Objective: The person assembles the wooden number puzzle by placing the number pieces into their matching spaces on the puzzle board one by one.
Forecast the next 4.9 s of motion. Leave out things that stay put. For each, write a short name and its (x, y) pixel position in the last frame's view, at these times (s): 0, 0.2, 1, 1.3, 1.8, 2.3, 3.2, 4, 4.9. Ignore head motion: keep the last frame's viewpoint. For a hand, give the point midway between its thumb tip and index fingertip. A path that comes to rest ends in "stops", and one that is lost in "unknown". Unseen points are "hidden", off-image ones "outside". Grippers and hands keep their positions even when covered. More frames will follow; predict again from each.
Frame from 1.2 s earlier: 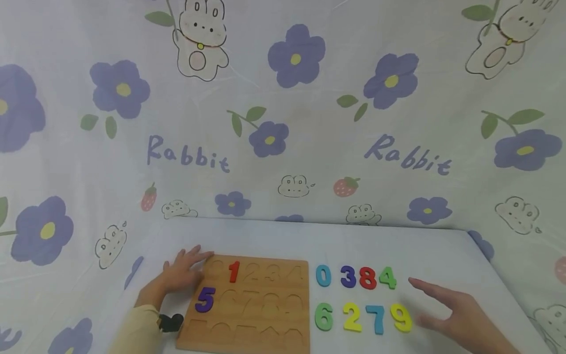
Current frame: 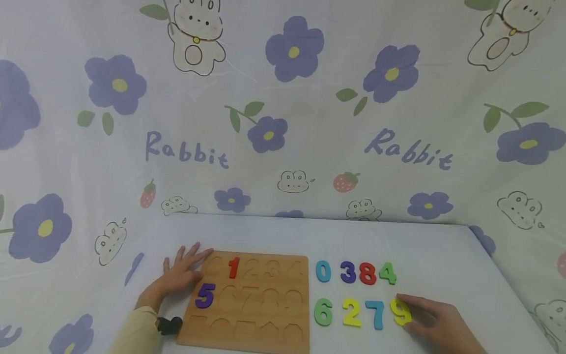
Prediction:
yellow number 9 piece: (401, 312) (401, 311) (384, 293) (363, 287) (326, 281) (300, 293) (294, 302) stops
right hand: (393, 299) (393, 298) (380, 284) (360, 277) (326, 271) (302, 282) (294, 291) (307, 276) (375, 294)

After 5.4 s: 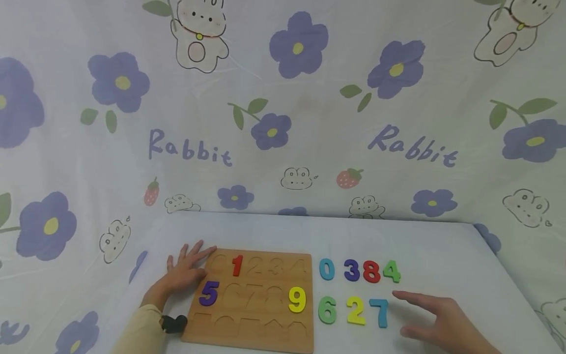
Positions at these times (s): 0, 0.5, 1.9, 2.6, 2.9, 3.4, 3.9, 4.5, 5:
light blue number 7 piece: (381, 312) (381, 312) (383, 305) (381, 304) (366, 295) (334, 282) (305, 272) (276, 274) (261, 287)
right hand: (388, 297) (377, 298) (378, 295) (375, 292) (361, 285) (333, 271) (306, 262) (277, 265) (263, 277)

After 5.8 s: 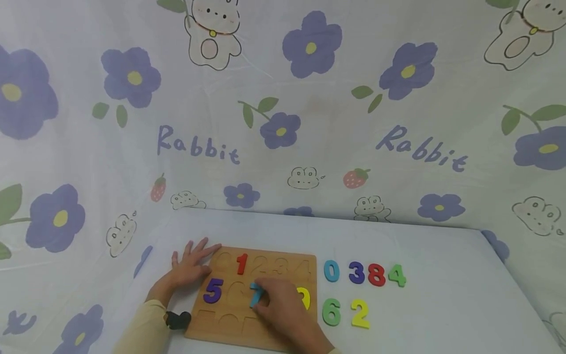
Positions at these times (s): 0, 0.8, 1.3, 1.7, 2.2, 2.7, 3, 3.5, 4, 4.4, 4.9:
yellow number 2 piece: (360, 314) (360, 314) (360, 314) (360, 314) (360, 314) (360, 314) (360, 314) (360, 312) (362, 310) (360, 284) (331, 262)
right hand: (259, 284) (274, 274) (309, 280) (339, 289) (359, 297) (357, 298) (355, 300) (354, 301) (357, 298) (356, 273) (332, 253)

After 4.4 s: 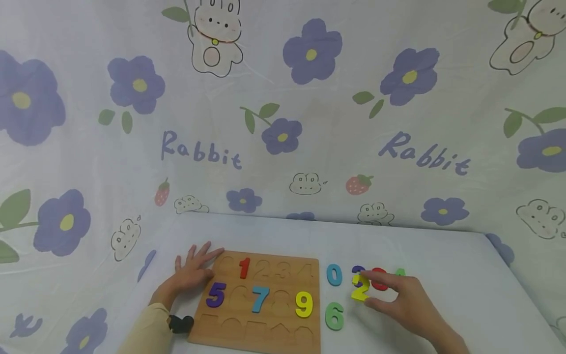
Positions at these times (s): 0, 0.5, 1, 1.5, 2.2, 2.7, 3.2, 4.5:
yellow number 2 piece: (361, 287) (332, 266) (301, 250) (274, 243) (262, 260) (262, 268) stops
right hand: (359, 277) (334, 257) (307, 242) (282, 236) (270, 249) (269, 258) (268, 259) (295, 258)

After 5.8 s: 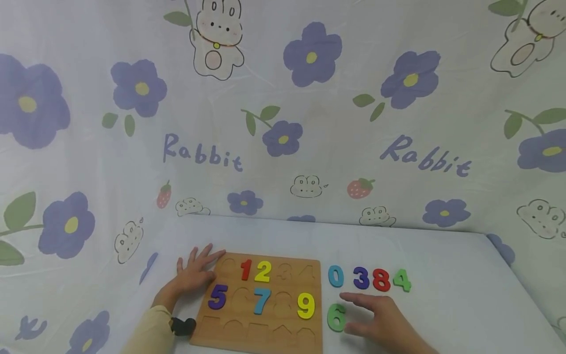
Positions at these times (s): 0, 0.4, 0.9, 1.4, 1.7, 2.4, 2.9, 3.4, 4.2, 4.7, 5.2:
green number 6 piece: (336, 318) (336, 318) (335, 317) (337, 311) (327, 300) (275, 284) (251, 287) (241, 293) (240, 299) stops
right hand: (339, 299) (334, 304) (334, 305) (335, 299) (326, 286) (280, 271) (258, 275) (248, 281) (245, 288) (257, 283) (300, 277)

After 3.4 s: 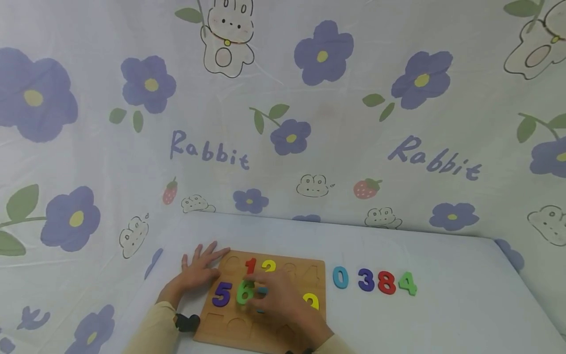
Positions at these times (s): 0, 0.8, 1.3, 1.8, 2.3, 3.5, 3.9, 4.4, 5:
green number 4 piece: (408, 284) (408, 284) (408, 284) (408, 284) (408, 284) (408, 284) (407, 283) (408, 284) (394, 270)
right hand: (252, 280) (249, 287) (261, 282) (305, 277) (358, 266) (402, 273) (400, 273) (401, 274) (389, 260)

